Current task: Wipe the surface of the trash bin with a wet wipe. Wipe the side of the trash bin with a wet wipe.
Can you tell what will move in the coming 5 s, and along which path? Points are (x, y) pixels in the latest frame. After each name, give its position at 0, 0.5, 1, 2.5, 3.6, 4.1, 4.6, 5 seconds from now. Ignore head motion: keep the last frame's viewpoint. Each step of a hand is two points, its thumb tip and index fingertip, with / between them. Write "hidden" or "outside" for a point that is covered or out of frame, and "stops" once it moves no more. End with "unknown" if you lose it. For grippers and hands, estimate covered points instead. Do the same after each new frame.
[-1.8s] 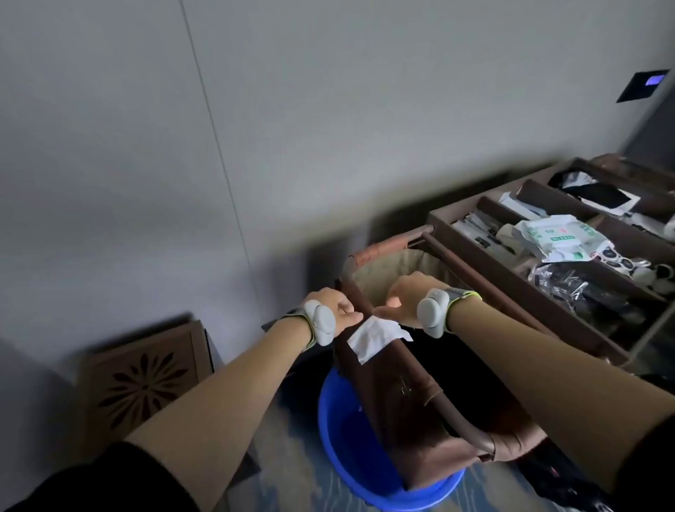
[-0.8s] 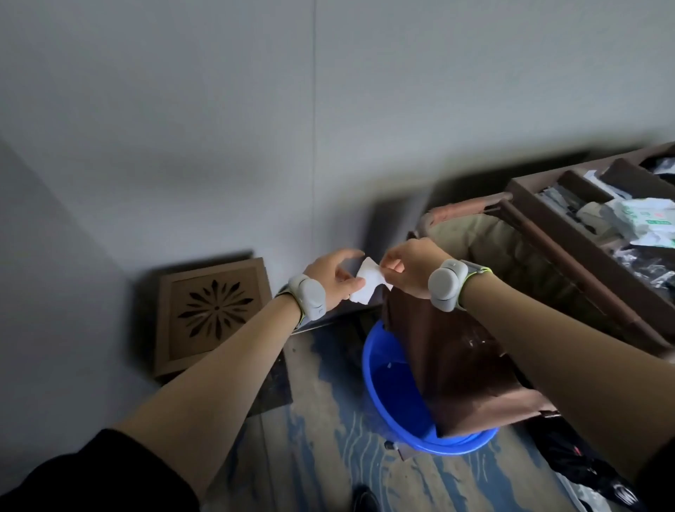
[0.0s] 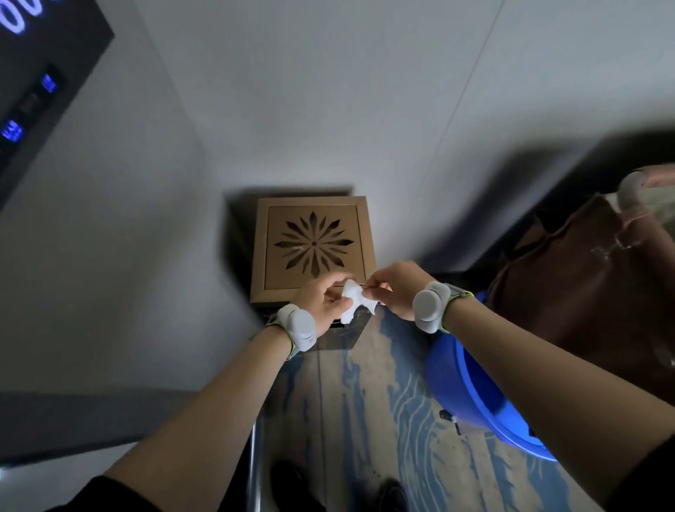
white wet wipe: (356, 300) (335, 332) (294, 340) (277, 338) (276, 328) (280, 329) (292, 322) (294, 320)
left hand: (348, 301)/(354, 279) (327, 326)/(322, 329) (291, 335)/(290, 333) (274, 328)/(271, 329) (272, 328)/(274, 322) (285, 323)/(281, 319) (289, 319)/(292, 317) (293, 316)/(295, 316)
right hand: (365, 290)/(366, 292) (343, 309)/(342, 312) (321, 340)/(321, 345) (293, 330)/(307, 327) stops

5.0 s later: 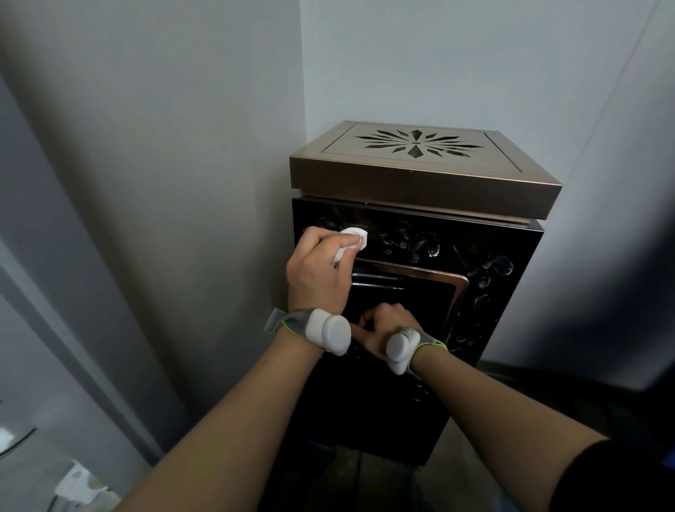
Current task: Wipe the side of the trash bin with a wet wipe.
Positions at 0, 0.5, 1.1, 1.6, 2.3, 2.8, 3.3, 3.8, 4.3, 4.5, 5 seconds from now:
white wet wipe: (352, 241) (329, 220) (303, 228) (309, 242) (302, 211) (297, 227) (334, 247) (351, 249) (357, 242) (359, 226) (315, 213)
left hand: (351, 246)/(355, 243) (331, 222)/(333, 218) (310, 230)/(308, 227) (316, 241)/(316, 240) (307, 211)/(306, 208) (306, 227)/(304, 225) (334, 251)/(339, 247) (348, 254)/(353, 251) (358, 246)/(361, 242) (357, 230)/(360, 226) (319, 217)/(319, 214)

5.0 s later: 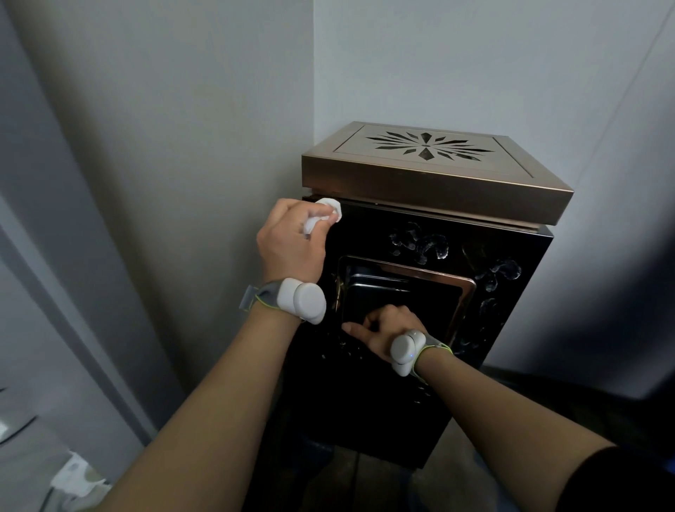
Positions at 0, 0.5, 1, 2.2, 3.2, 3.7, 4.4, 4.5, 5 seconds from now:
white wet wipe: (325, 212) (313, 242) (318, 251) (324, 261) (315, 272) (325, 272) (335, 282) (334, 283) (320, 280)
left hand: (329, 216)/(329, 213) (319, 244)/(316, 243) (321, 253)/(321, 253) (331, 261)/(328, 261) (313, 275)/(318, 275) (329, 276)/(329, 274) (341, 284)/(338, 285) (340, 285)/(338, 285) (318, 285)/(323, 283)

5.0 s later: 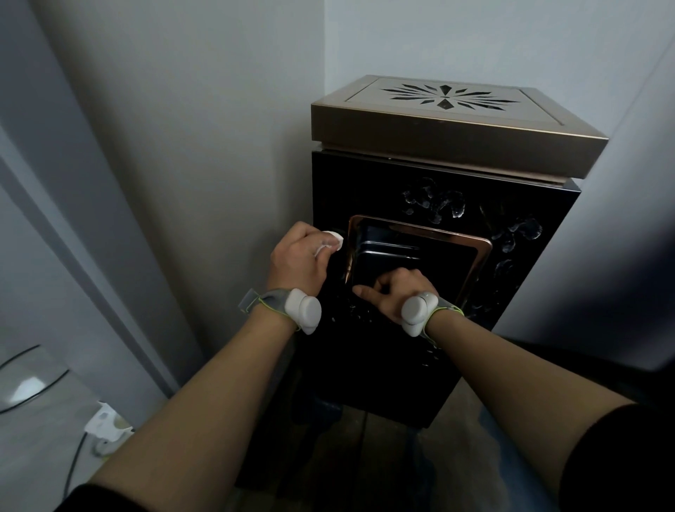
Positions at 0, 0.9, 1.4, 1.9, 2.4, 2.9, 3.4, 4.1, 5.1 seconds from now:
white wet wipe: (330, 242) (346, 248) (336, 247) (324, 244) (315, 244) (315, 245) (314, 245) (336, 252) (319, 261)
left hand: (328, 247)/(333, 245) (351, 251)/(347, 252) (335, 250)/(340, 248) (322, 248)/(324, 248) (316, 249)/(316, 248) (319, 249)/(319, 250) (319, 244)/(317, 243) (338, 255)/(340, 251) (323, 265)/(323, 263)

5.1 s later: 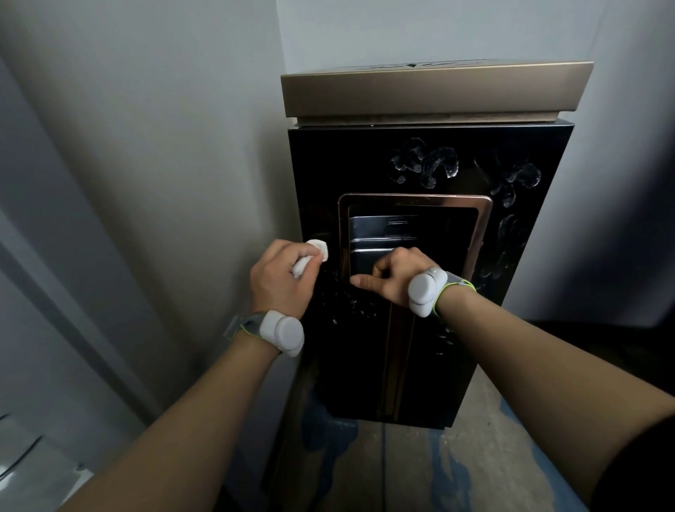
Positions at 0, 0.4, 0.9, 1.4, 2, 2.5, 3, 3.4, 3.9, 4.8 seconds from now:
white wet wipe: (312, 254) (331, 259) (323, 264) (309, 263) (323, 272) (335, 275) (327, 275) (313, 275) (321, 282) (328, 283)
left hand: (317, 258)/(316, 255) (333, 261)/(335, 258) (325, 265)/(327, 265) (310, 265)/(313, 263) (327, 275)/(328, 274) (333, 278)/(337, 275) (325, 278)/(329, 277) (313, 277)/(316, 277) (321, 285)/(324, 285) (327, 286)/(332, 285)

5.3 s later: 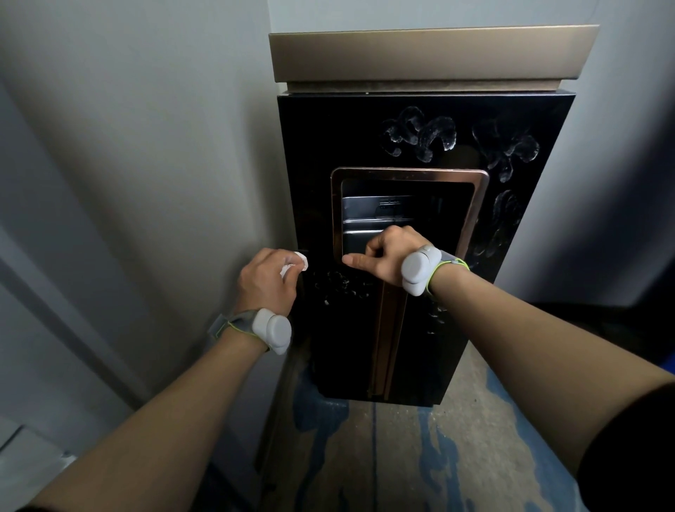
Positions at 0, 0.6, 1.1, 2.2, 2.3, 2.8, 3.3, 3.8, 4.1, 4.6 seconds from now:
white wet wipe: (296, 263) (321, 268) (356, 282) (357, 282) (355, 282) (330, 278) (308, 275) (329, 281) (354, 287) (368, 289)
left hand: (296, 267)/(301, 265) (324, 272)/(325, 266) (358, 288)/(357, 283) (359, 283)/(358, 281) (356, 282)/(355, 282) (332, 280)/(334, 280) (309, 278)/(310, 277) (330, 284)/(329, 285) (357, 292)/(356, 292) (367, 293)/(369, 292)
right hand: (343, 254)/(372, 265) (355, 246)/(383, 264) (367, 245)/(395, 265) (367, 245)/(395, 264) (367, 245)/(396, 264) (367, 244)/(390, 263) (369, 244)/(392, 264) (368, 243)/(393, 262) (367, 244)/(396, 265) (367, 244)/(396, 267)

